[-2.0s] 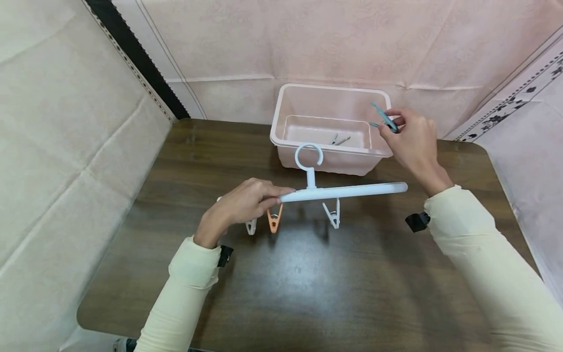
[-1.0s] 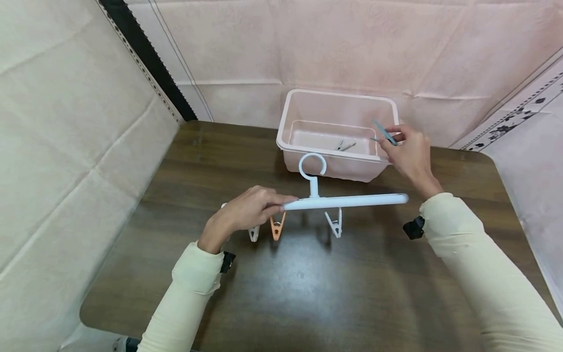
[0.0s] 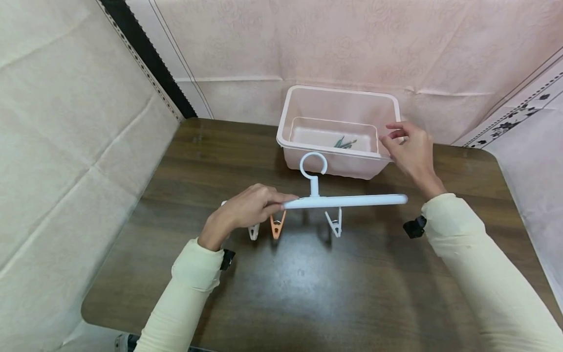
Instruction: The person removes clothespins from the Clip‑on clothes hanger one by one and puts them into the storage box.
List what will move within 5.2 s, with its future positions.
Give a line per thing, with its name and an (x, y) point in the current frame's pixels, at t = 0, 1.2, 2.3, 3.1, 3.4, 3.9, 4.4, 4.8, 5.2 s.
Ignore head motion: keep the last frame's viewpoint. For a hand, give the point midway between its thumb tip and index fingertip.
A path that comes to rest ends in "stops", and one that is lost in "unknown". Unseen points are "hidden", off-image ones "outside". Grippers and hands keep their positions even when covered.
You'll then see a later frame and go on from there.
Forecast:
light blue clip-on clothes hanger: (315, 201) (319, 197) (321, 195) stops
pale blue clothespin: (336, 224) (341, 221) (345, 218) (346, 214) (347, 214) (348, 211) (347, 211) (350, 211) (360, 212)
white clothespin: (253, 232) (256, 229) (260, 228) stops
left hand: (290, 204) (292, 201) (294, 200) stops
right hand: (382, 131) (401, 142) (377, 185) (359, 207) (355, 206) (349, 208) (345, 210) (347, 211) (355, 210)

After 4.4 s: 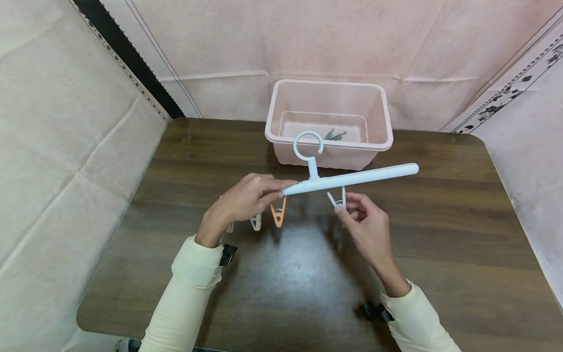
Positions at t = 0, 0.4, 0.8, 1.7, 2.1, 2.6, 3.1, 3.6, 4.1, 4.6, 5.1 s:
pale blue clothespin: (339, 203) (342, 203) (352, 203) (359, 199) (366, 198) (363, 198) (365, 198) (365, 194) (367, 187) (369, 179) (372, 167)
right hand: (337, 202) (339, 203) (347, 202) (355, 198) (360, 197) (360, 198) (365, 199) (363, 195) (367, 188) (367, 180) (371, 167)

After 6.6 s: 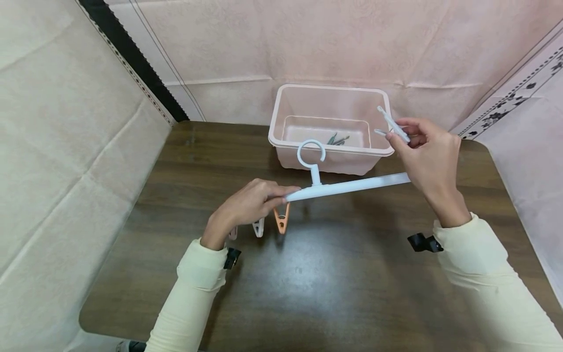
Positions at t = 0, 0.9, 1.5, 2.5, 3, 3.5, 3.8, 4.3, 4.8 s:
pale blue clothespin: (392, 128) (383, 123) (373, 128) (346, 138) stops
right hand: (392, 126) (379, 121) (370, 128) (370, 124) (374, 127) (378, 136) (376, 147) (365, 174) (361, 186)

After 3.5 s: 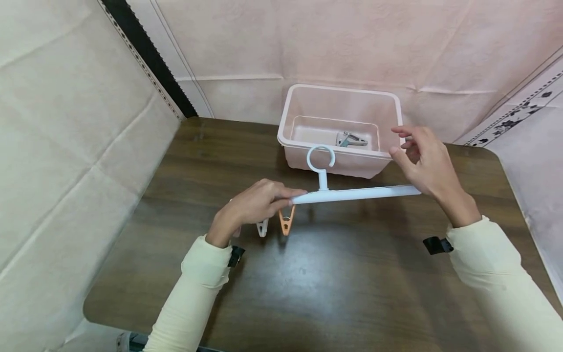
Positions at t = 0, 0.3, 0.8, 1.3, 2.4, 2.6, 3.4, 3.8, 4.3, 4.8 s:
light blue clip-on clothes hanger: (324, 196) (329, 195) (331, 196) (338, 196) (339, 199) (339, 199) (345, 199) (353, 197) (363, 197) (373, 197)
pink clothespin: (238, 233) hidden hidden hidden hidden hidden hidden hidden hidden (268, 195)
white clothespin: (262, 228) (265, 227) (265, 227) (267, 228) (267, 227) (266, 227) (271, 224) (280, 214) (287, 207) (295, 203)
left hand: (298, 200) (302, 199) (303, 199) (306, 198) (307, 200) (307, 200) (312, 196) (306, 190) (280, 180) (273, 179)
right hand: (390, 139) (389, 150) (378, 176) (373, 188) (371, 201) (371, 202) (380, 202) (388, 201) (397, 204) (405, 204)

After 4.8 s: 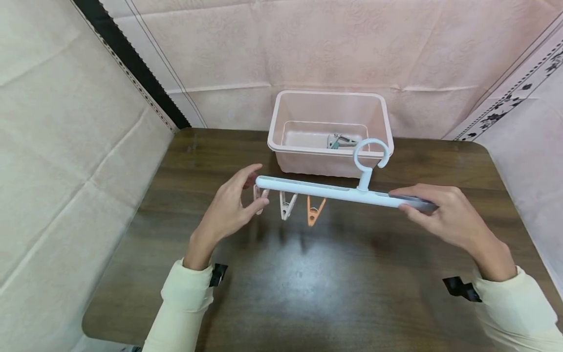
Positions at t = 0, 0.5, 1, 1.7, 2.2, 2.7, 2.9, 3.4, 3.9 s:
pink clothespin: (259, 199) (264, 191) (267, 190) (265, 187) (264, 188) (265, 189) (266, 187) (263, 190) (258, 178)
white clothespin: (287, 206) (290, 199) (295, 199) (293, 196) (292, 196) (297, 202) (300, 196) (302, 196) (303, 202)
left hand: (263, 183) (259, 190) (266, 193) (266, 190) (262, 192) (262, 194) (263, 195) (260, 200) (254, 188)
right hand: (394, 201) (400, 197) (405, 197) (401, 196) (399, 201) stops

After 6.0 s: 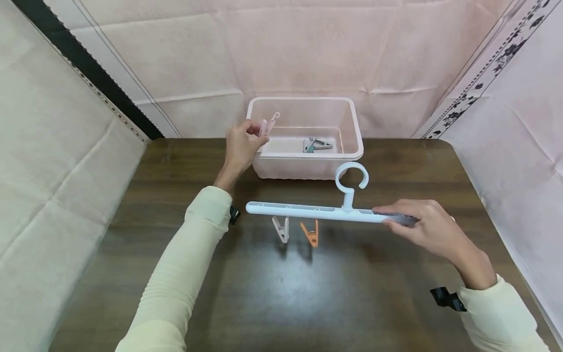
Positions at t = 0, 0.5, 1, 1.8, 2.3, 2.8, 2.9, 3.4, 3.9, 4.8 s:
light blue clip-on clothes hanger: (347, 214) (345, 214) (342, 210) (339, 206) (336, 202) (336, 201) (336, 200) (336, 200) (335, 201) (334, 204)
pink clothespin: (267, 126) (270, 147) hidden hidden hidden hidden hidden hidden hidden hidden
white clothespin: (282, 230) (281, 231) (279, 227) (276, 223) (273, 218) (275, 216) (275, 215) (275, 215) (271, 216) (267, 216)
left hand: (263, 134) (267, 134) (258, 143) (248, 172) (260, 211) (272, 216) (273, 217) (276, 219) (272, 221) (266, 221)
right hand: (378, 218) (376, 217) (373, 214) (369, 210) (366, 207) stops

